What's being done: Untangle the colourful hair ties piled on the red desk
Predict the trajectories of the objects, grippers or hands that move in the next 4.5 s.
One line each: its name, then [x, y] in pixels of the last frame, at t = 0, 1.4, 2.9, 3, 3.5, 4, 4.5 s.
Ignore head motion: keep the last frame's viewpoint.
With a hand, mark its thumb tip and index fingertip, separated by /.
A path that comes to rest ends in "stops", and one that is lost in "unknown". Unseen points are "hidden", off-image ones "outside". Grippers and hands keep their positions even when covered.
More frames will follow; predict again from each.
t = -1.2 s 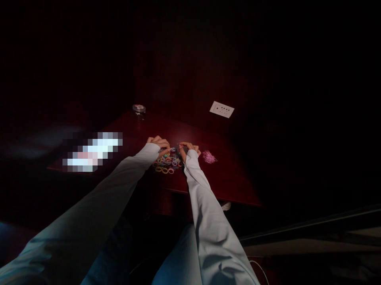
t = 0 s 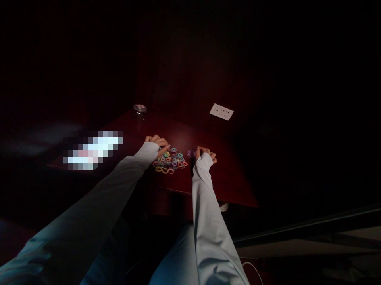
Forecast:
left hand: [169, 146]/[168, 150] [171, 155]/[171, 156] [169, 154]/[171, 154] [170, 154]/[171, 154] [170, 152]/[173, 148] [172, 150]/[171, 152] [172, 149]/[171, 152]
right hand: [198, 147]/[196, 148] [179, 154]/[177, 155] [178, 154]/[176, 155] [178, 154]/[176, 154] [175, 153]/[174, 154] stops

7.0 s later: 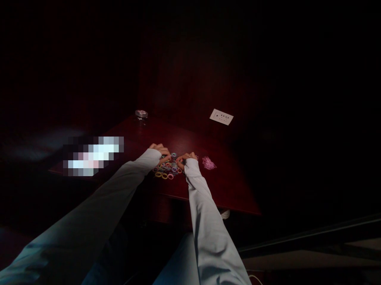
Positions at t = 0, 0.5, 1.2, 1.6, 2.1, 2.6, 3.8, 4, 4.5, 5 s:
small purple hair tie: hidden [173, 158] [172, 155] [174, 156] [182, 152] [198, 158] hidden hidden hidden hidden
right hand: [176, 160]/[175, 162] [173, 157]/[173, 159] [172, 158]/[172, 157] [174, 157]/[174, 158] [183, 153]/[184, 156] [202, 152]/[200, 154] [172, 163]/[168, 162] [174, 162]/[171, 160] [173, 160]/[173, 158] [171, 159]/[171, 158]

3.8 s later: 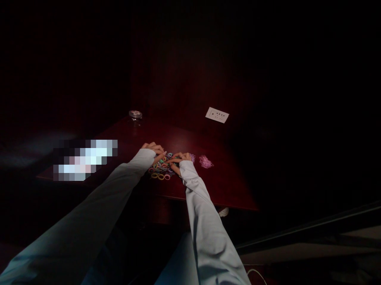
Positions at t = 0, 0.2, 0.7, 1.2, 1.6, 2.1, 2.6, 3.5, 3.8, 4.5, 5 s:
left hand: [165, 152]/[162, 159] [165, 153]/[163, 159] [165, 154]/[163, 160] [164, 154]/[163, 159] [165, 154]/[163, 159] [164, 154]/[163, 158] [164, 154]/[163, 159] [164, 153]/[163, 156] [166, 156]/[169, 154] [167, 156]/[168, 157] [165, 156]/[165, 157]
right hand: [169, 163]/[165, 162] [171, 162]/[168, 161] [170, 160]/[169, 159] [168, 160]/[168, 159] [169, 159]/[169, 160] [169, 159]/[170, 159] [168, 159]/[170, 160] [169, 158]/[169, 160] stops

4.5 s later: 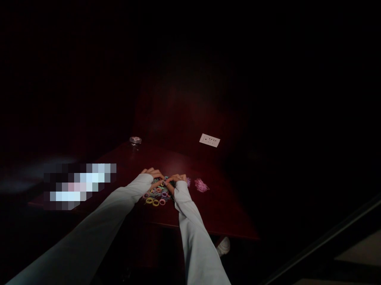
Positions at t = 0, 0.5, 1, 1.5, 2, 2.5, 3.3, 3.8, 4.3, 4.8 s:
small purple hair tie: [165, 180] [166, 180] [187, 176] [185, 180] hidden hidden hidden hidden hidden hidden
left hand: [162, 180]/[163, 181] [160, 180]/[160, 181] [160, 178]/[160, 179] [148, 164]/[147, 169] [148, 165]/[147, 170] [148, 160]/[147, 167] [150, 160]/[148, 172] [152, 165]/[151, 169] [155, 169]/[154, 172] [155, 172]/[157, 172]
right hand: [164, 181]/[164, 183] [164, 179]/[165, 181] [188, 175]/[188, 179] [188, 179]/[188, 180] [175, 173]/[173, 177] [156, 177]/[153, 181] [165, 171]/[159, 173] [167, 169]/[161, 174] [173, 166]/[165, 173] [173, 167]/[165, 173]

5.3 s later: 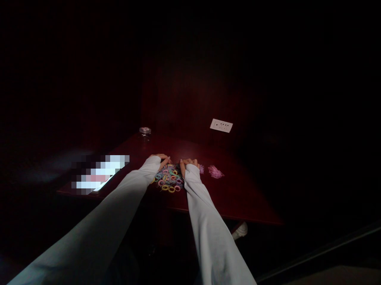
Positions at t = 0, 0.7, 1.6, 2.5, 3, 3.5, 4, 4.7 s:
small purple hair tie: hidden hidden hidden hidden [172, 160] [172, 161] [173, 162] [199, 160]
left hand: [169, 157]/[169, 164] [164, 156]/[165, 160] [163, 162]/[164, 162] [163, 161]/[163, 162] [168, 158]/[167, 160] [169, 159]/[168, 161] stops
right hand: [180, 161]/[178, 165] [178, 162]/[174, 164] [177, 162]/[174, 164] [177, 163]/[174, 165] [175, 161]/[174, 159] [177, 161]/[176, 165] [175, 161]/[174, 163] [202, 160]/[201, 162]

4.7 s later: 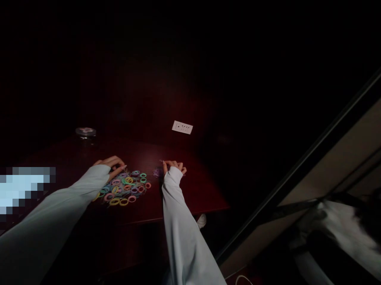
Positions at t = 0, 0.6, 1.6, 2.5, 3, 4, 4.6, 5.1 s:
small purple hair tie: [161, 162] [164, 170] hidden hidden hidden hidden hidden hidden
left hand: [125, 165]/[122, 168] [121, 162]/[121, 165] [115, 158]/[115, 168] [126, 163]/[122, 171] [125, 161]/[123, 168] stops
right hand: [164, 161]/[163, 164] [169, 162]/[166, 162] [123, 174]/[124, 172] [125, 171]/[126, 171] [126, 171]/[128, 170] [128, 167]/[128, 168] [130, 169]/[129, 170] [133, 166]/[133, 170]

